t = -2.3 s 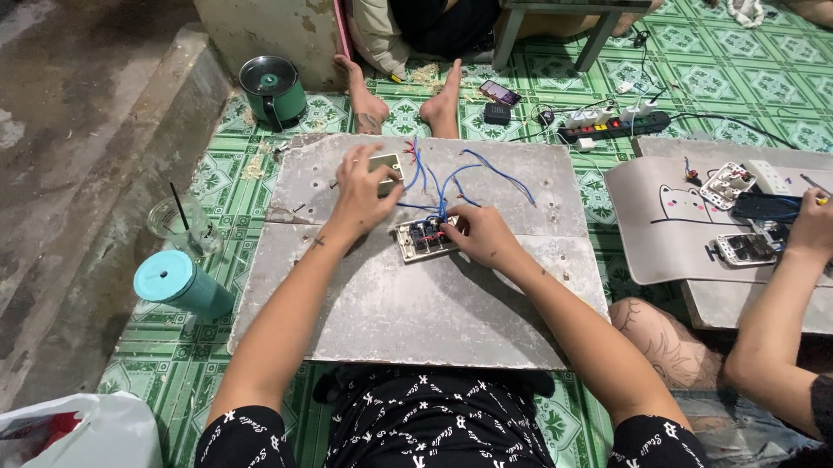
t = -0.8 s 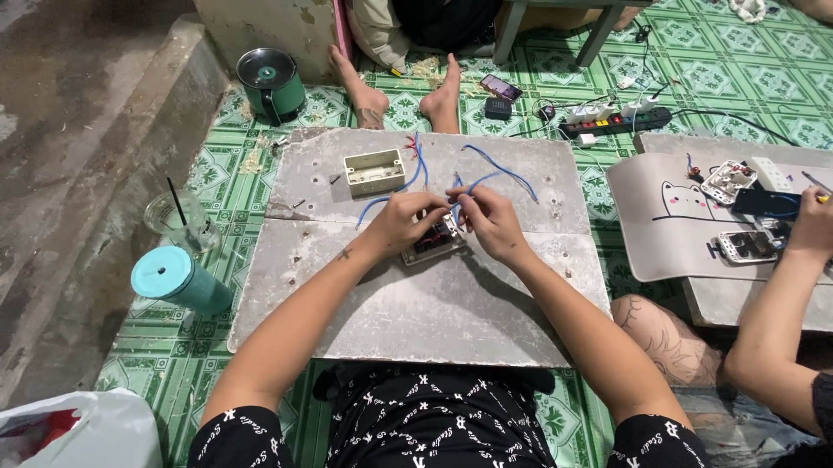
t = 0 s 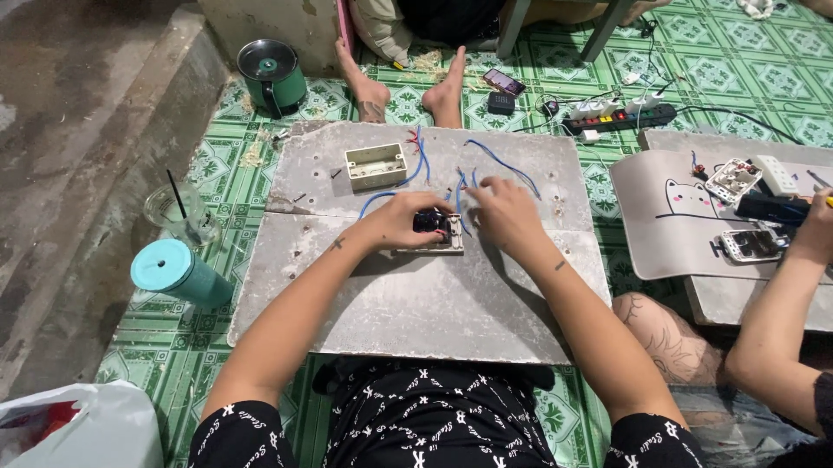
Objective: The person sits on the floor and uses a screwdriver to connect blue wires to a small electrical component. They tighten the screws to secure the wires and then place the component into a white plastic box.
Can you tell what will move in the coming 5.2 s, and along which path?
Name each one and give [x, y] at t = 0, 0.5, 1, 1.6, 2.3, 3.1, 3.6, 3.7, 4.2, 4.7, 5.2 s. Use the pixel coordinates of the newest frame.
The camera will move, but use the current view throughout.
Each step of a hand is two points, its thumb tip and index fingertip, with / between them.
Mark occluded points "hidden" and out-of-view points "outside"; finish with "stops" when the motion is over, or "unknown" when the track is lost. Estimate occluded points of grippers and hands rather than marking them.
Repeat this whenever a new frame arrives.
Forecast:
cream plastic mounting box: [376, 165] [376, 165] [376, 165] [376, 165] [376, 165] [385, 164] [393, 155] [402, 161] [409, 176] [410, 68] [410, 68]
wired switch plate with black modules: [433, 231] [438, 232] [439, 233] [435, 236] [424, 221] [444, 212] stops
short bent blue wire: [466, 186] [469, 183] [471, 183] [471, 184] [490, 197] [531, 200] stops
left hand: [442, 237]/[453, 210] [440, 235]/[441, 230] [434, 232]/[434, 225] [430, 231]/[428, 226] [421, 216]/[433, 201] [391, 185]/[375, 134] [406, 173]/[378, 127] [413, 183]/[386, 135] [418, 195]/[403, 155] [361, 160]/[357, 130] [298, 289]/[300, 284]
right hand: [479, 212]/[468, 189] [470, 215]/[461, 213] [467, 219]/[458, 216] [461, 218]/[453, 217] [467, 215]/[460, 215] [456, 214]/[456, 214] [464, 211]/[456, 211] [457, 218]/[449, 212] [450, 225]/[452, 203] [529, 236]/[525, 208] [549, 315]/[566, 272]

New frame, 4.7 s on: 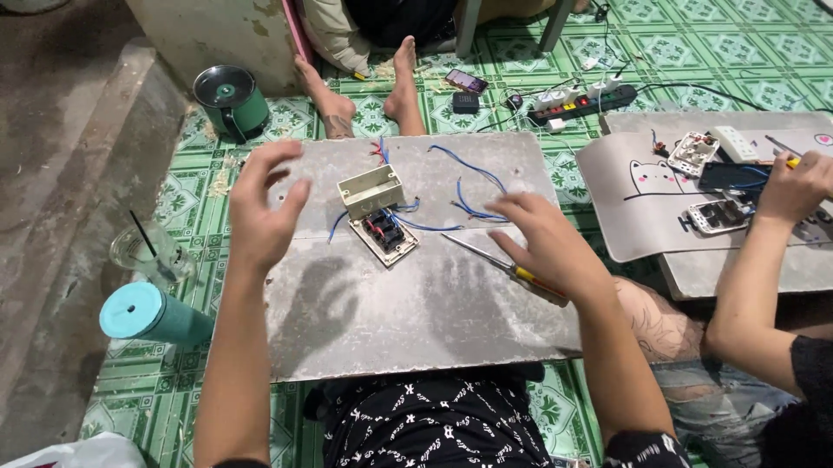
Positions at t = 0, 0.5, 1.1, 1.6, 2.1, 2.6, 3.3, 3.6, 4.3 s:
low grey table: [396, 250] [396, 250] [395, 237] [393, 206] [386, 156] [379, 129] [375, 119] [380, 119] [388, 106]
left hand: [311, 180]/[304, 151] [269, 316]/[271, 311] [255, 303]/[264, 303] [258, 264]/[268, 276] [273, 199]/[275, 215] [279, 163]/[274, 179] [282, 153]/[279, 170] [282, 154]/[279, 171] [287, 154]/[280, 160]
right hand: [493, 235]/[486, 208] [525, 310]/[537, 265] [529, 289]/[538, 252] [517, 253]/[529, 221] [499, 194]/[509, 167] [493, 161]/[499, 137] [493, 149]/[496, 127] [493, 147]/[499, 124] [495, 131]/[501, 111]

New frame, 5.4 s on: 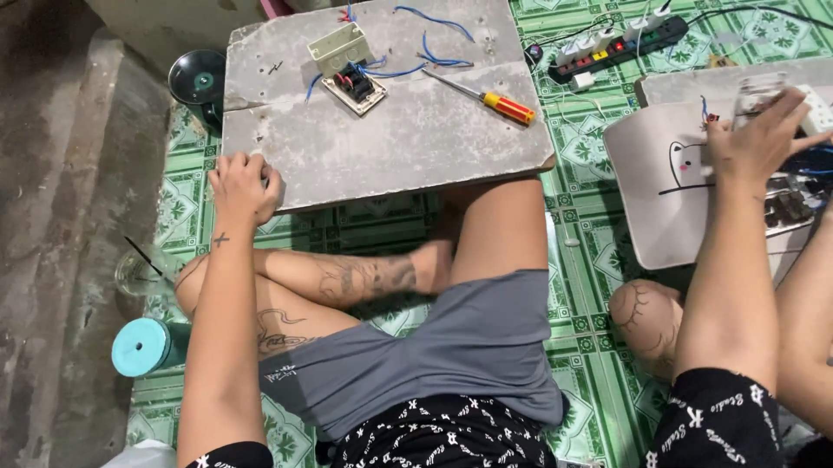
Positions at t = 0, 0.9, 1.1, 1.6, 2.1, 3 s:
low grey table: [381, 101] [371, 61] stops
white socket module: [759, 99] [420, 117] [416, 99] [416, 99] [416, 99] [405, 101]
left hand: [272, 172]/[262, 176] [353, 143]/[341, 153] [351, 138]/[341, 152] [355, 145]/[349, 156] [347, 161]/[348, 170] [337, 123]/[335, 135]
right hand: [713, 118]/[786, 93] [421, 147]/[428, 110] [439, 148]/[440, 100] [491, 143]/[488, 135] [460, 157]/[468, 137] [430, 138]/[423, 107]

